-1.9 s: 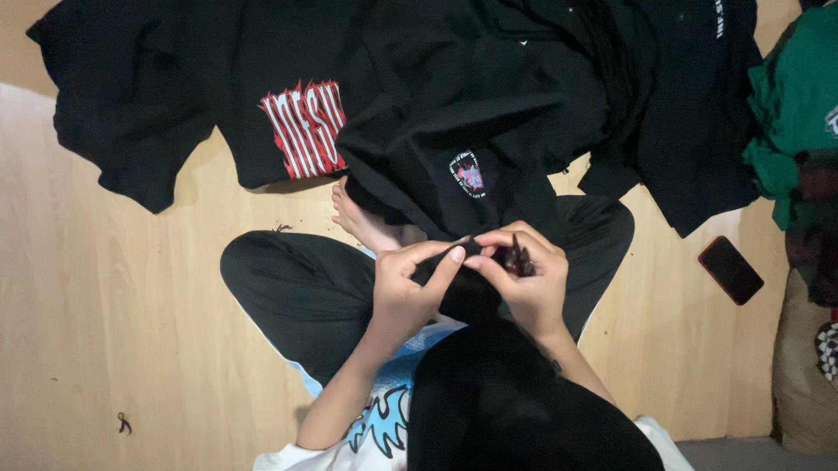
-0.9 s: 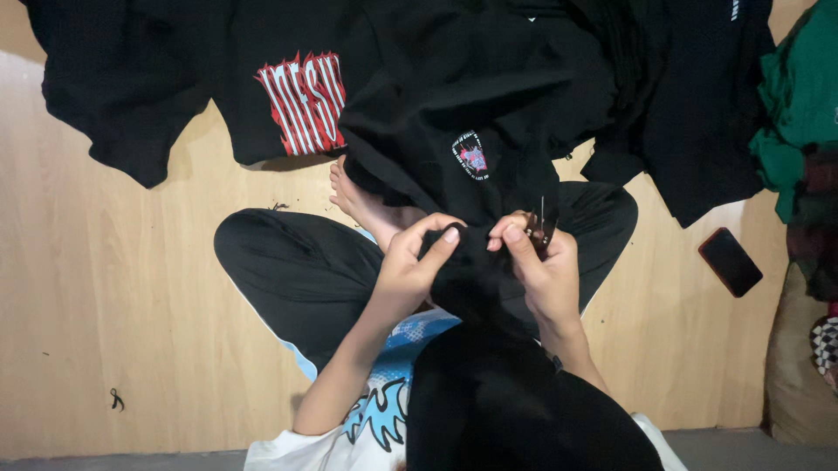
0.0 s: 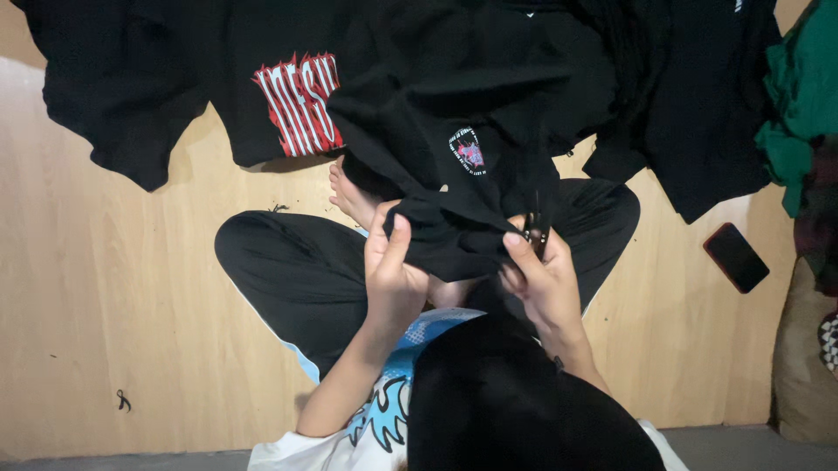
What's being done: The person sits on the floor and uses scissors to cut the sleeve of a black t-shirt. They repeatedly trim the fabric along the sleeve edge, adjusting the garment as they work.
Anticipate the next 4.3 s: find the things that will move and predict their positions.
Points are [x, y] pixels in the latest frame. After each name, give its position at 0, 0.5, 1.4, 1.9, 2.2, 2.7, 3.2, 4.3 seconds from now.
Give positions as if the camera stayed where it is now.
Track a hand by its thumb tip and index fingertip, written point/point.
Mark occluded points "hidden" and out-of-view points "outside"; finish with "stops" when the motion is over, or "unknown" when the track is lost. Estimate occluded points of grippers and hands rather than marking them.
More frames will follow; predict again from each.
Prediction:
small dark thread snips: [536, 228] [536, 220] [552, 188] [559, 204] [554, 214] [546, 234] [560, 218] [503, 208]
left hand: [401, 226]/[415, 217] [391, 218]/[401, 195] [458, 225]/[471, 206] [503, 240]/[489, 211] [501, 228]/[496, 227] [426, 191]/[432, 200] [473, 208]/[473, 237] [488, 236]/[488, 252]
right hand: [511, 238]/[510, 239] [528, 226]/[508, 235] [526, 192]/[555, 174] [540, 203]/[543, 209] [533, 219]/[532, 219] [519, 243]/[522, 243] [539, 223]/[537, 221] [506, 224]/[512, 211]

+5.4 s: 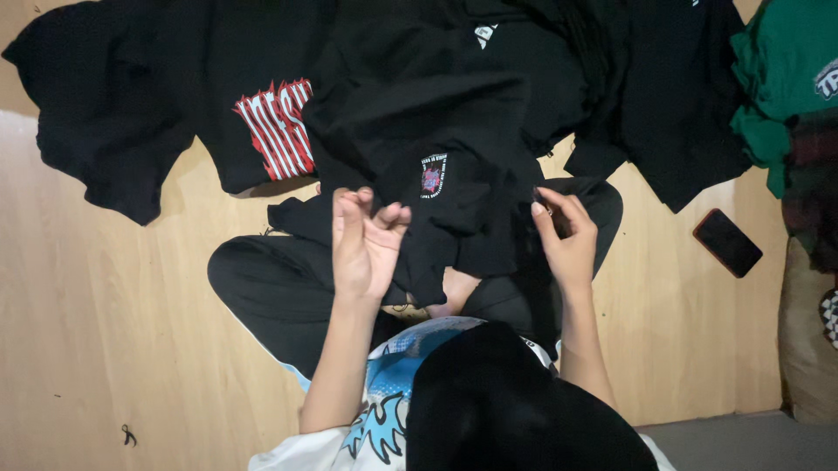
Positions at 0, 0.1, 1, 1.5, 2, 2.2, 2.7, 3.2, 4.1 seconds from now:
small dark thread snips: [558, 217] [549, 220] [526, 203] [516, 203] [482, 213] [504, 203] [488, 234] [491, 224] [495, 209]
left hand: [347, 209]/[357, 206] [341, 210]/[352, 206] [360, 342]/[362, 342] [413, 213]/[418, 204] [462, 227]/[469, 197] [456, 222]/[460, 190] [478, 234]/[491, 216] [451, 205]/[457, 206] [438, 183]/[442, 182]
right hand: [529, 218]/[536, 196] [513, 230]/[526, 201] [498, 193]/[520, 188] [485, 207]/[499, 193] [461, 229]/[461, 221] [475, 210]/[477, 207] [452, 242]/[452, 241] [507, 214]/[499, 197] [492, 223]/[493, 210]

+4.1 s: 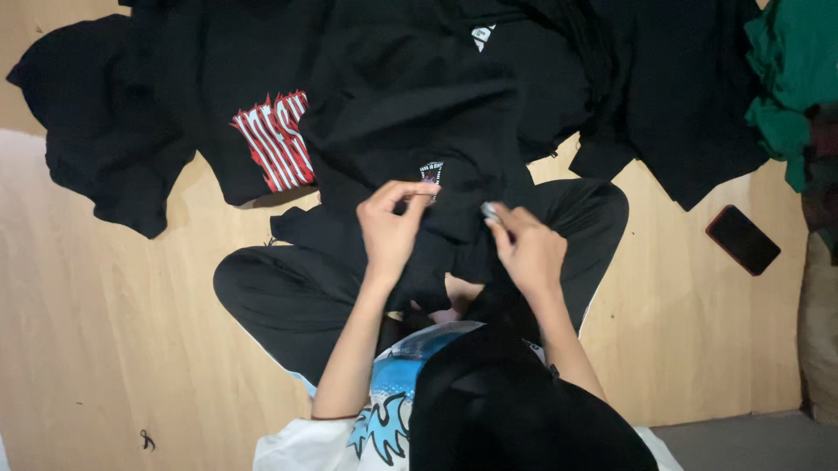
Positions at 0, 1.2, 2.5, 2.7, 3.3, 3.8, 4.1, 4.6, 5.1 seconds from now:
black t-shirt with small pink emblem: [416, 154] [414, 149] [407, 152] [406, 152] [400, 159] [391, 154] [388, 156] [391, 166] [388, 169]
small dark thread snips: [495, 216] [490, 220] [494, 224] [520, 210] [500, 246] [480, 246] [505, 248] [515, 242] [492, 247]
left hand: [434, 196]/[437, 195] [410, 204]/[413, 185] [411, 208]/[410, 186] [408, 207]/[407, 184] [460, 220]/[456, 168] [356, 188]/[377, 176] [356, 202]/[350, 186] [446, 249]/[449, 237] [428, 228]/[428, 229]
right hand: [492, 231]/[493, 217] [462, 232]/[473, 202] [462, 215]/[465, 207] [494, 201]/[488, 205] [475, 247]/[472, 252] [440, 255]/[450, 236] [464, 245]/[471, 234] [486, 233]/[477, 233] [464, 250]/[468, 217]

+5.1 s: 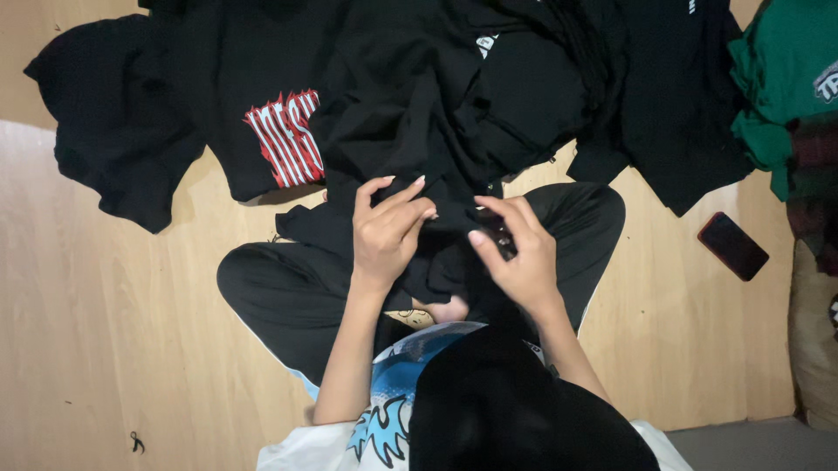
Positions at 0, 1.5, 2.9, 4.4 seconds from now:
small dark thread snips: [500, 235] [500, 239] [518, 228] [495, 245]
left hand: [440, 215]/[439, 217] [411, 193]/[420, 192] [469, 239]/[459, 227] [450, 211]/[448, 218]
right hand: [474, 238]/[478, 207] [472, 255]/[477, 238] [492, 219]/[490, 216] [456, 257]/[479, 232]

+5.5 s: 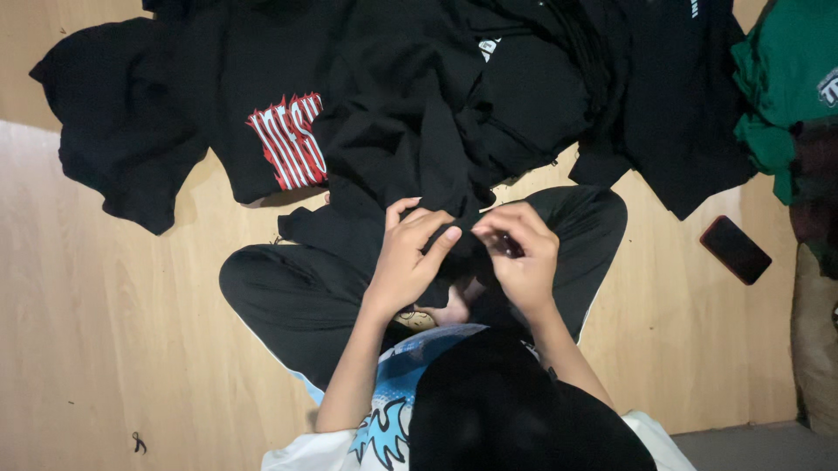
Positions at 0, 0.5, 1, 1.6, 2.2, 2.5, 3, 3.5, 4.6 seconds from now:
small dark thread snips: [508, 243] [537, 229] [519, 211] [534, 211] [527, 210] [538, 224] [536, 236] [514, 244] [547, 212]
left hand: [460, 238]/[459, 233] [466, 253]/[445, 256] [449, 277]/[425, 279] [443, 280]/[418, 283] [394, 233]/[374, 249] [444, 234]/[420, 201] [473, 245]/[478, 234] [479, 260]/[473, 238] [451, 250]/[450, 235]
right hand: [477, 228]/[477, 231] [504, 224]/[515, 217] [490, 224]/[496, 190] [507, 203]/[496, 216] [503, 216]/[501, 203] [509, 228]/[506, 220] [503, 236]/[494, 238] [470, 265]/[473, 256] [515, 230]/[514, 231]

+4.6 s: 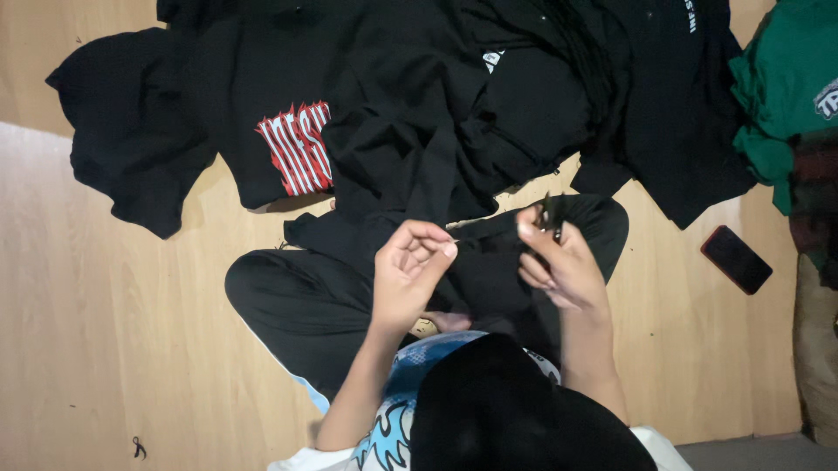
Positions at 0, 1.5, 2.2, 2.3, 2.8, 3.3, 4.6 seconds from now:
small dark thread snips: [550, 220] [522, 267] [567, 239] [543, 257] [494, 288] [508, 281] [527, 270]
left hand: [455, 255]/[454, 240] [481, 283]/[468, 232] [472, 268]/[473, 234] [465, 262]/[469, 238] [459, 252]/[454, 254] [441, 252]/[447, 266] [491, 268]/[492, 263]
right hand: [518, 237]/[517, 238] [481, 274]/[477, 263] [533, 237]/[530, 262] [502, 265]/[508, 261] [488, 274]/[475, 277] [467, 278]/[474, 259] [495, 257]/[495, 263]

